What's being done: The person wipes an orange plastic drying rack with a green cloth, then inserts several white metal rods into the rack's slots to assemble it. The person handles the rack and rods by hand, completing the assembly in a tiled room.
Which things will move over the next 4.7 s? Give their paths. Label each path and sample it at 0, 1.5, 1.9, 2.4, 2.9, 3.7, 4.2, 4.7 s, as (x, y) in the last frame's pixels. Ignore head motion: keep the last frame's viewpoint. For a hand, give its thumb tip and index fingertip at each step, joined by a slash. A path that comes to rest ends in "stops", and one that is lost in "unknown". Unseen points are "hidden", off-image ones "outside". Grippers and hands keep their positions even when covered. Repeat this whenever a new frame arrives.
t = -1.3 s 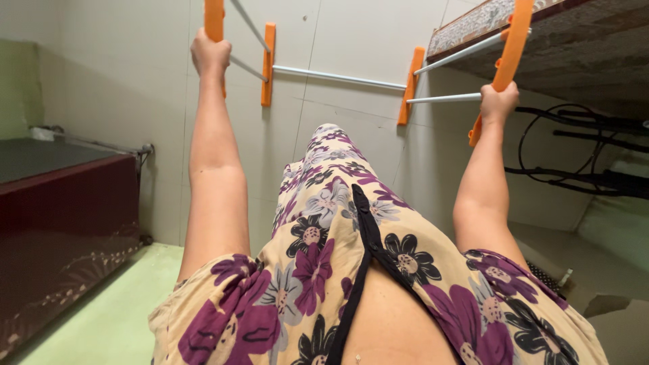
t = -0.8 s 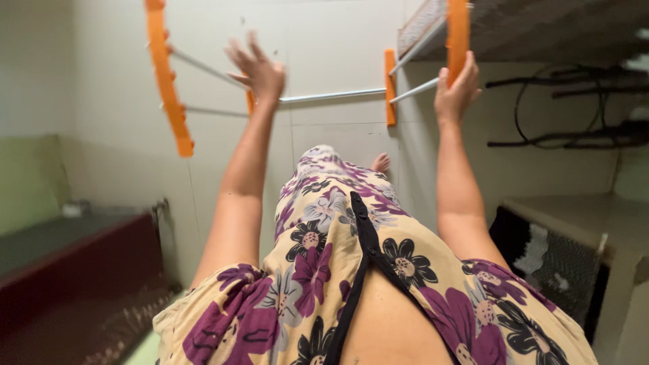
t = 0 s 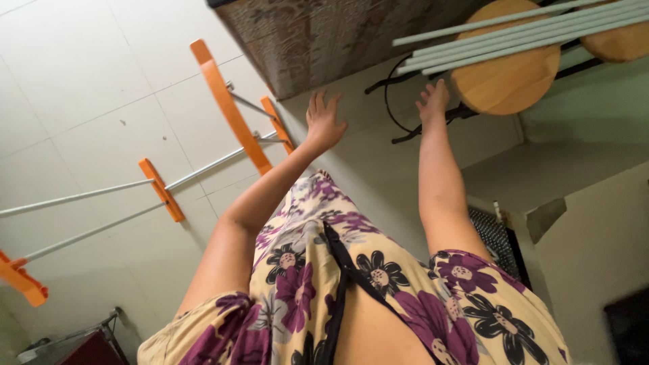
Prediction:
orange and white drying rack: (177, 182) (177, 182) (177, 182) (177, 182) (177, 182) (168, 210) (173, 212) (174, 214)
white metal rod: hidden (145, 70) (43, 191) (56, 194) (134, 208) (147, 199) (149, 187) (166, 180)
left hand: (343, 124)/(339, 94) (122, 67)/(141, 66) (50, 204)/(69, 196) (158, 215)/(160, 209) (101, 232)/(102, 227) (46, 251)/(15, 247) (47, 256)/(22, 248) (52, 259)/(26, 250)
right hand: (444, 72)/(440, 73) (216, 153)/(213, 146) (99, 200)/(85, 174) (79, 207)/(81, 199) (124, 216)/(122, 205) (137, 212)/(129, 204) (138, 199)/(128, 193) (148, 192)/(153, 189)

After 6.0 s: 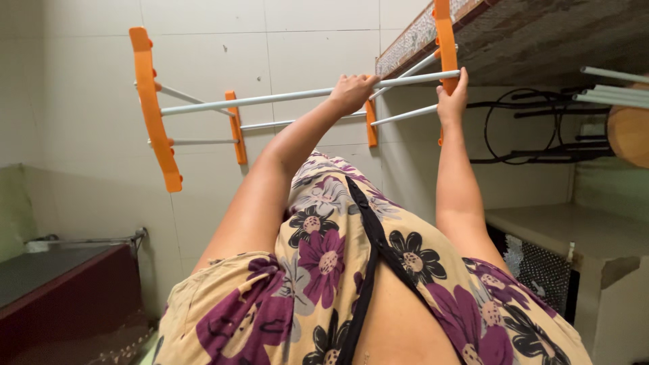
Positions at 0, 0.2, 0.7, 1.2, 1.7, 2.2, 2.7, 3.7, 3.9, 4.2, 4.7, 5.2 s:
orange and white drying rack: (299, 120) (304, 118) (302, 116) (303, 115) (303, 115) (302, 116) (303, 117) (301, 118) (300, 118) (301, 117) (300, 118) (274, 119)
left hand: (371, 90)/(379, 80) (365, 90)/(370, 84) (360, 90)/(367, 85) (360, 90)/(368, 84) (360, 90)/(367, 85) (359, 90)/(366, 85) (360, 90)/(367, 83) (361, 90)/(367, 82) (360, 89)/(367, 82) (361, 89)/(368, 82) (360, 89)/(370, 80) (345, 81)/(355, 68)
right hand: (438, 84)/(465, 61) (450, 81)/(472, 59) (445, 83)/(458, 64) (446, 81)/(457, 62) (444, 82)/(454, 64) (444, 81)/(460, 63) (442, 71)/(454, 69) (449, 76)/(453, 63) (448, 76)/(452, 64) (447, 76)/(449, 66) (439, 77)/(446, 66) (386, 75)/(395, 53)

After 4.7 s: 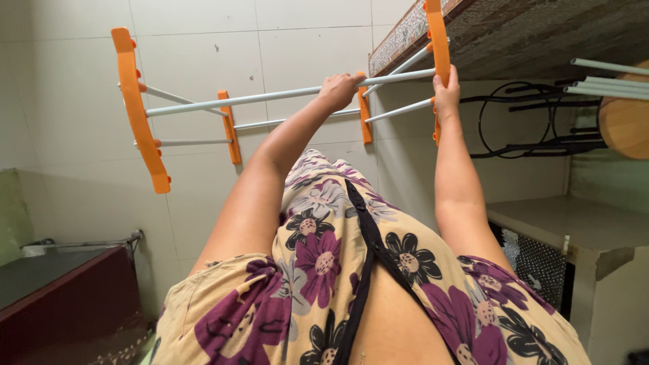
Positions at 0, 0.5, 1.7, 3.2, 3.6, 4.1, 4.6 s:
orange and white drying rack: (296, 119) (277, 119) stops
white metal rod: (294, 93) (294, 89) (261, 85) stops
white metal rod: (617, 67) (617, 67) (617, 67) (617, 67) outside outside (403, 100)
left hand: (355, 89)/(365, 80) (341, 81)/(350, 68) outside (574, 55)/(570, 56) (523, 38)/(524, 52) (492, 83)/(496, 74) (398, 79)/(403, 75)
right hand: (435, 77)/(441, 66) (381, 75)/(391, 52) (369, 108)/(376, 90) (526, 91)/(523, 91) (541, 86)/(537, 78) (541, 60)/(531, 47) (295, 87)/(273, 79)

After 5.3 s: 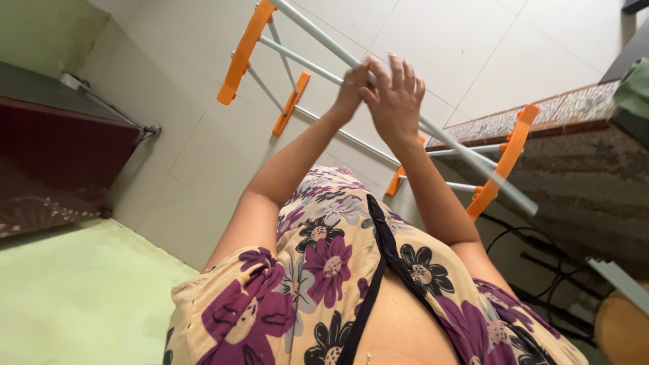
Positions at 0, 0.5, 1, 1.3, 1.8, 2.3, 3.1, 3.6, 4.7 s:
orange and white drying rack: (365, 143) (365, 143) (367, 130) (366, 129) (369, 129) (371, 131) (373, 129) (372, 127) (377, 132)
white metal rod: (401, 105) (404, 127) (409, 143) (410, 146) (414, 146) (414, 146) (423, 123) (405, 133) (400, 132)
left hand: (365, 62)/(380, 77) (340, 57)/(329, 56) (276, 78)/(263, 53) (278, 73)/(267, 51) (281, 75)/(270, 53) (282, 75)/(272, 53) (279, 74)/(271, 54) stops
right hand: (362, 90)/(374, 60) (377, 108)/(379, 90) (372, 123)/(369, 113) (374, 124)/(372, 115) (377, 124)/(374, 115) (378, 125)/(375, 116) (381, 110)/(376, 98) (373, 120)/(369, 109) (362, 118)/(364, 109)

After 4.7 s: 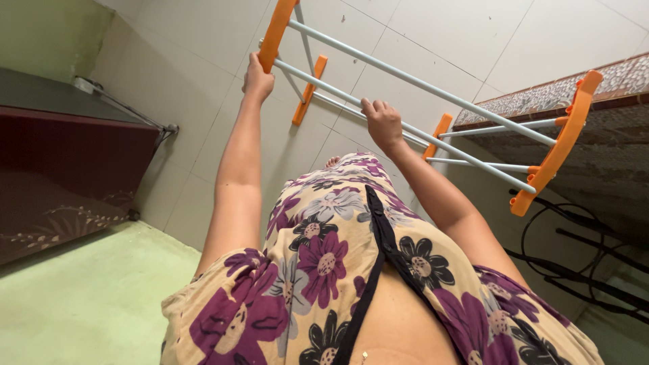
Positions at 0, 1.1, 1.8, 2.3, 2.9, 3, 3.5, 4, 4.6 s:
orange and white drying rack: (380, 124) (420, 139) stops
white metal rod: (403, 126) (431, 138) (409, 133) (408, 137) (400, 135) (400, 135) (399, 135) (395, 135) (391, 134)
left hand: (271, 76)/(262, 54) (424, 111)/(436, 106) (527, 191)/(537, 181) (525, 193)/(539, 188) (534, 195)/(523, 187) (535, 195)/(524, 189) (533, 197)/(523, 197) (526, 197)/(519, 196) (520, 195)/(526, 193)
right hand: (363, 111)/(364, 102) (508, 158)/(531, 152) (523, 197)/(560, 189) (526, 196)/(568, 187) (528, 194)/(563, 179) (528, 193)/(563, 179) (528, 195)/(563, 178) (536, 199)/(563, 178) (537, 197)/(565, 175)

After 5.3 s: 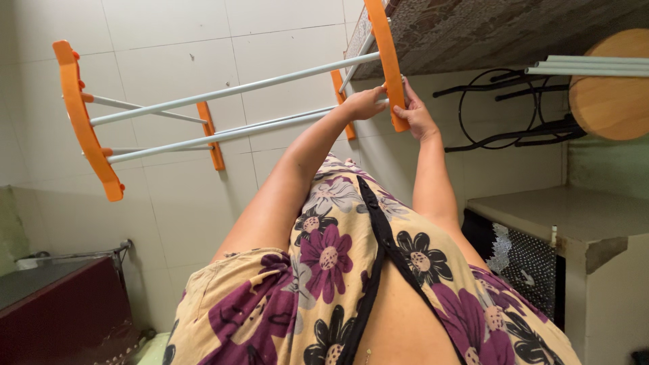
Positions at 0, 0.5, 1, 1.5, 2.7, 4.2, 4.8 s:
orange and white drying rack: (264, 123) (263, 123) (265, 124) (265, 128) (245, 131) stops
white metal rod: (236, 90) (236, 90) (236, 90) (236, 90) (209, 99) (216, 96) (216, 96)
white metal rod: (250, 131) (252, 132) (251, 130) (250, 131) (228, 136) stops
left hand: (387, 106)/(388, 88) (390, 108)/(388, 95) (383, 109)/(393, 90) (387, 105)/(385, 97) (285, 84)/(290, 75) (318, 105)/(319, 94) (414, 114)/(424, 109)
right hand: (393, 107)/(404, 77) (399, 87)/(404, 75) (412, 85)/(413, 72) (405, 92)/(408, 79) (312, 82)/(311, 60) (390, 68)/(396, 56) (442, 103)/(436, 101)

